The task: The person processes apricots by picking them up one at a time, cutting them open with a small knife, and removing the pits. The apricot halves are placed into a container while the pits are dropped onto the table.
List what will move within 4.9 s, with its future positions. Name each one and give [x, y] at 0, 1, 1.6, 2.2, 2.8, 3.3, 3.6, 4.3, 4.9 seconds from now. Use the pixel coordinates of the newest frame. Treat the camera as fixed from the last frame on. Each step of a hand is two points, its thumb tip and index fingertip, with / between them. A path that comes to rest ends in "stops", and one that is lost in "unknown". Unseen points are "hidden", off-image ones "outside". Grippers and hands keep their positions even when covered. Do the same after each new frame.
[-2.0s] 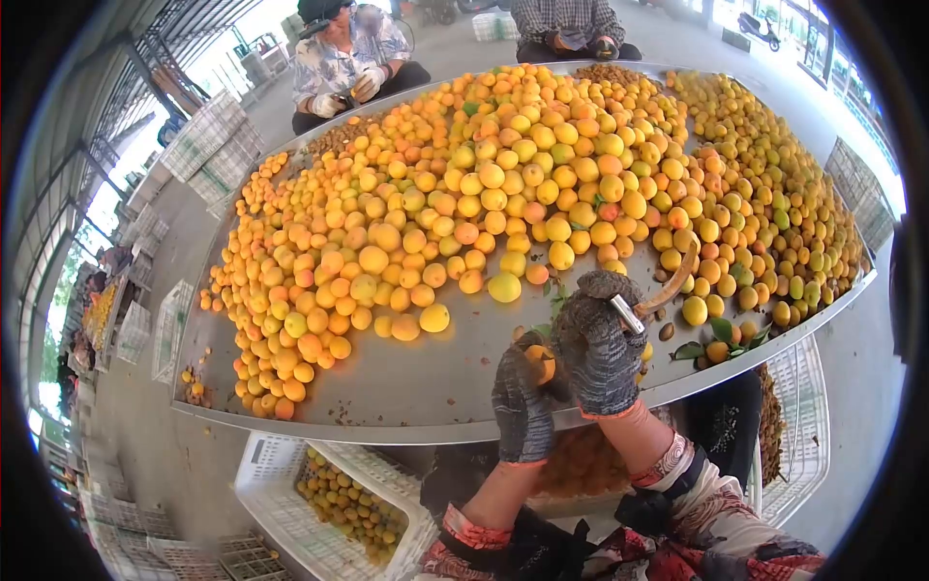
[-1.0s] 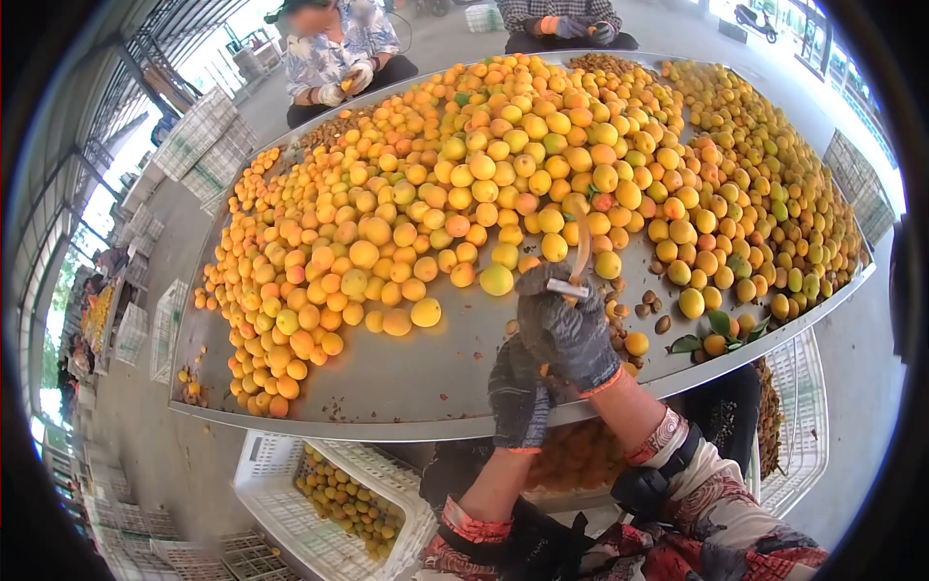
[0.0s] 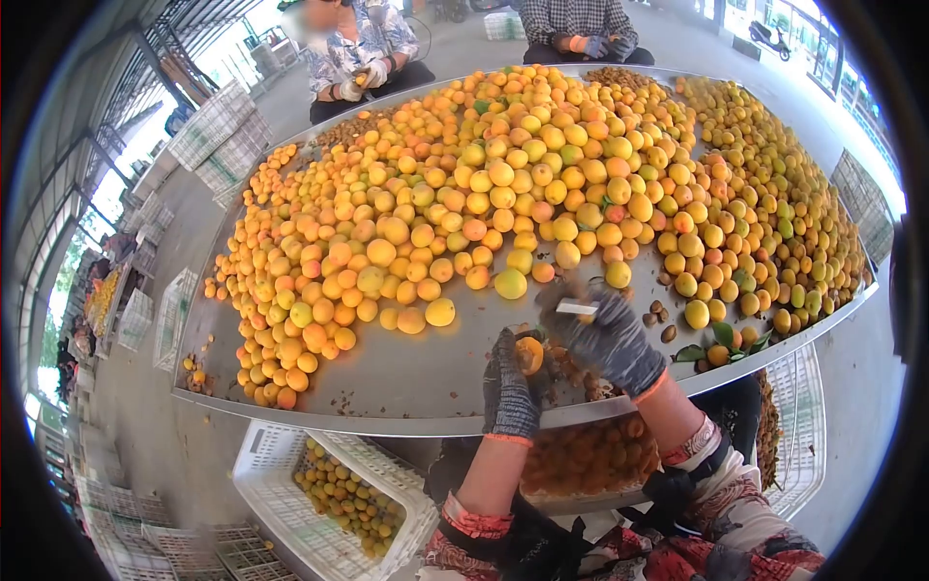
small curved knife: [578, 305] [539, 362] [579, 343] [621, 307] [537, 307] [441, 300] [456, 338] [475, 364] [491, 367]
orange apricot: [530, 354] [527, 348] [525, 348] [594, 431] hidden hidden hidden hidden hidden
yellow apricot: [440, 312] [440, 312] [440, 312] [440, 312] [440, 312] [433, 312] [435, 353] [438, 357] [451, 363]
left hand: [505, 332]/[527, 333] [499, 336]/[522, 333] [499, 334]/[524, 326] [593, 422]/[598, 390] [479, 366]/[487, 351] [392, 361]/[409, 350] [410, 353]/[424, 342] [421, 371]/[433, 333] [461, 391]/[433, 335]
right hand: [568, 314]/[563, 283] [538, 380]/[539, 348] [560, 358]/[556, 332] [603, 329]/[602, 311] [529, 333]/[531, 318] [440, 322]/[442, 292] [457, 363]/[436, 319] [487, 391]/[478, 349] [494, 394]/[488, 353]

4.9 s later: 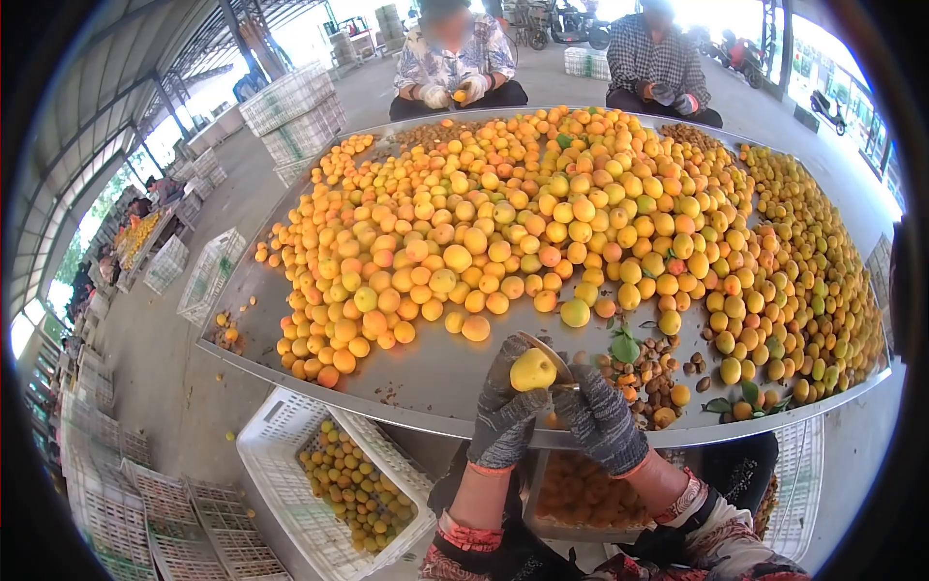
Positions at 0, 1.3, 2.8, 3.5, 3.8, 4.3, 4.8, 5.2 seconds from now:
small curved knife: [568, 379] [575, 391] [579, 362] [568, 365] [570, 370] [568, 371] [567, 376] [568, 381]
yellow apricot: [533, 370] [550, 386] [557, 356] [551, 358] [551, 362] [547, 366] [550, 365] [556, 371]
left hand: [540, 396]/[520, 342] [557, 405]/[551, 364] [552, 361]/[557, 353] [535, 355]/[569, 350] [542, 360]/[548, 352] [560, 363]/[555, 360] [532, 357]/[544, 356] [552, 371]/[553, 364]
right hand: [564, 405]/[569, 366] [586, 425]/[574, 388] [578, 399]/[571, 374] [554, 413]/[554, 381] [580, 414]/[571, 385] [571, 417]/[561, 398] [564, 417]/[563, 380] [579, 422]/[564, 403]

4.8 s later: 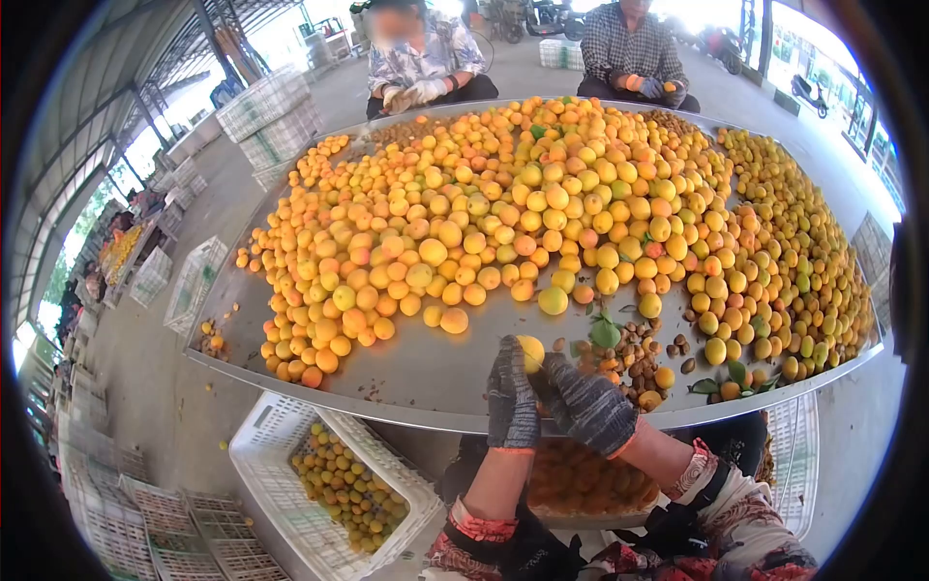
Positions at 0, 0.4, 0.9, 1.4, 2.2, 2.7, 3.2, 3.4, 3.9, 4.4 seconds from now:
small curved knife: [546, 363] [546, 368] [594, 371] [610, 342] [636, 352] [625, 348] [680, 308] [683, 296] [674, 321] [638, 319]
yellow apricot: [528, 353] [533, 358] [525, 355] [558, 367] [605, 363] [588, 345] [557, 373] [568, 373] [576, 375] [586, 378]
left hand: [509, 346]/[522, 345] [528, 358]/[530, 351] [506, 346]/[532, 346] [521, 358]/[541, 353] [594, 380]/[592, 358] [589, 365]/[578, 336] [526, 345]/[559, 341] [534, 347]/[573, 345] [553, 358]/[570, 349] [581, 371]/[571, 352]
right hand: [546, 405]/[542, 367] [561, 409]/[542, 390] [589, 400]/[580, 375] [582, 380]/[575, 338] [619, 375]/[612, 350] [604, 356]/[596, 336] [657, 315]/[644, 293] [656, 294]/[646, 270] [644, 316]/[644, 284] [602, 306]/[602, 287]

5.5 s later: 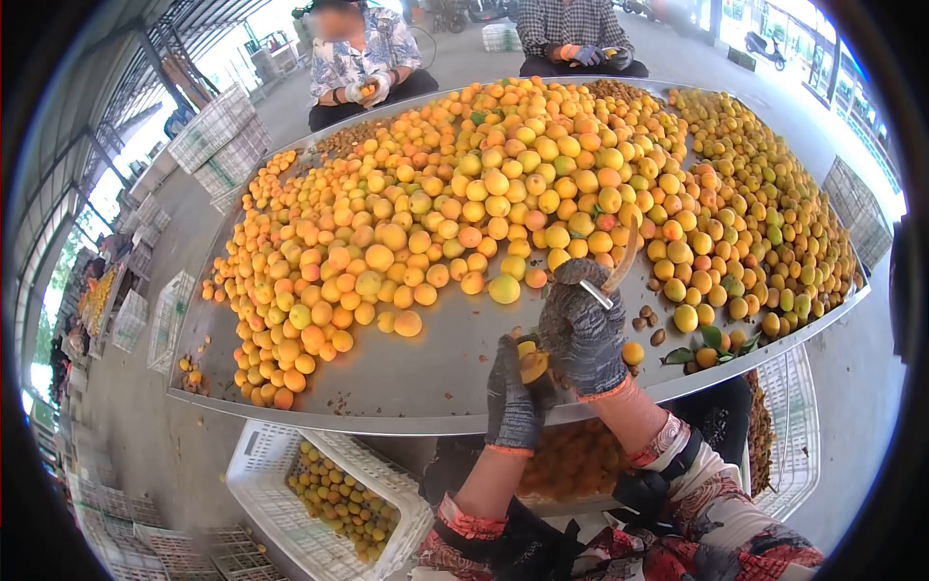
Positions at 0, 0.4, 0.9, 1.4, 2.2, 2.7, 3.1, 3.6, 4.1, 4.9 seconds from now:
small curved knife: [602, 292] [603, 290] [553, 289] [590, 285] [578, 283] [492, 367] [575, 272] [514, 371] [511, 347] [525, 353]
yellow apricot: [531, 363] [530, 368] [537, 374] [524, 360] [518, 367] [520, 366] [521, 365] hidden hidden [509, 347]
left hand: [504, 338]/[527, 335] [504, 342]/[525, 343] [514, 345]/[534, 348] [494, 337]/[516, 335] [488, 337]/[514, 340] [508, 335]/[521, 325] [506, 341]/[526, 336] [475, 345]/[489, 336] [481, 339]/[496, 333] [487, 343]/[504, 342]
right hand: [572, 298]/[567, 280] [562, 306]/[565, 275] [519, 304]/[511, 275] [569, 291]/[553, 270] [545, 285]/[545, 276] [481, 386]/[459, 358] [535, 303]/[531, 285] [486, 399]/[465, 376] [514, 371]/[501, 343] [523, 387]/[516, 350]

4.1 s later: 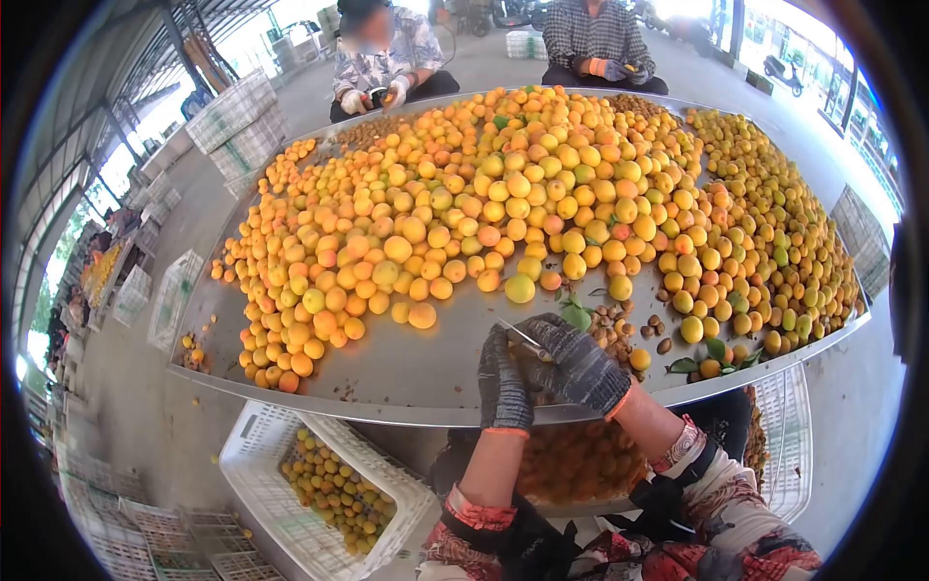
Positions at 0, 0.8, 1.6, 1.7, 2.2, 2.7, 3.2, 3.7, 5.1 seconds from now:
small curved knife: [528, 341] [541, 349] [579, 259] [574, 263] [564, 320] [528, 342] [529, 344] [522, 337] [535, 340]
golden yellow apricot: [573, 266] [573, 266] [570, 259] [561, 264] [491, 335] [488, 334] [504, 339] [499, 330] [513, 339]
left hand: [497, 333]/[511, 329] [503, 338]/[518, 339] [594, 417]/[599, 382] [581, 398]/[586, 365] [467, 334]/[485, 316] [461, 340]/[495, 322] [492, 349]/[506, 336] [485, 339]/[508, 320] [497, 338]/[510, 333]
right hand: [529, 365]/[519, 337] [537, 382]/[532, 345] [563, 277]/[582, 251] [561, 283]/[575, 252] [549, 330]/[544, 311] [536, 379]/[532, 345] [532, 378]/[527, 344] [521, 388]/[516, 348] [540, 386]/[532, 354]

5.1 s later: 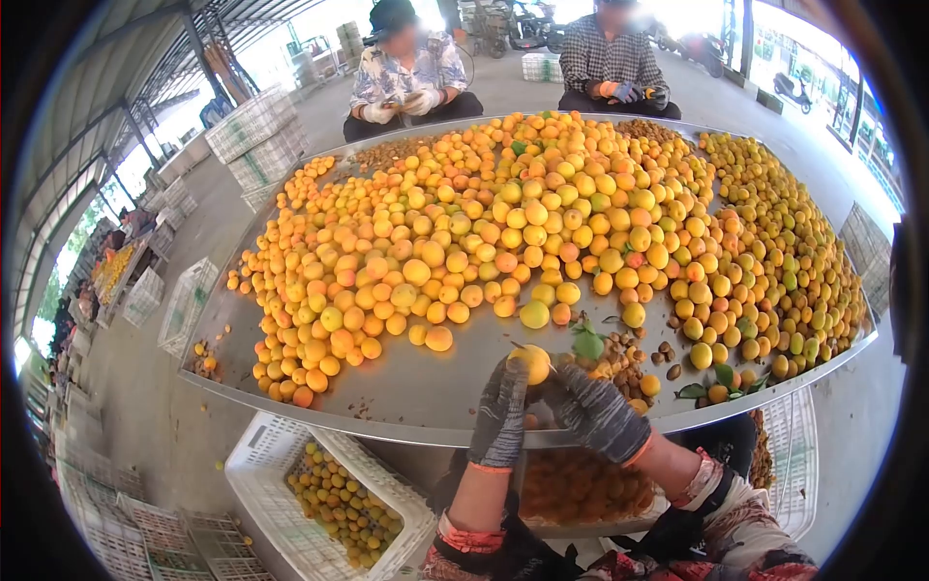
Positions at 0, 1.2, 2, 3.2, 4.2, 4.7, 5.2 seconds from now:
small curved knife: [550, 366] [544, 371] [542, 380] [599, 356] [611, 369] [675, 316] [662, 319]
golden yellow apricot: [530, 365] [524, 364] [522, 368] [549, 375] [579, 369] [560, 379] [566, 382]
left hand: [514, 363]/[526, 359] [530, 366]/[524, 359] [515, 367]/[522, 365] [504, 363]/[531, 362] [579, 379]/[578, 371] [556, 376]/[556, 362] [556, 377]/[562, 363]
right hand: [553, 410]/[547, 379] [547, 415]/[536, 389] [548, 408]/[530, 387] [588, 381]/[579, 342] [596, 380]/[589, 352] [653, 321]/[641, 292] [637, 317]/[631, 296]

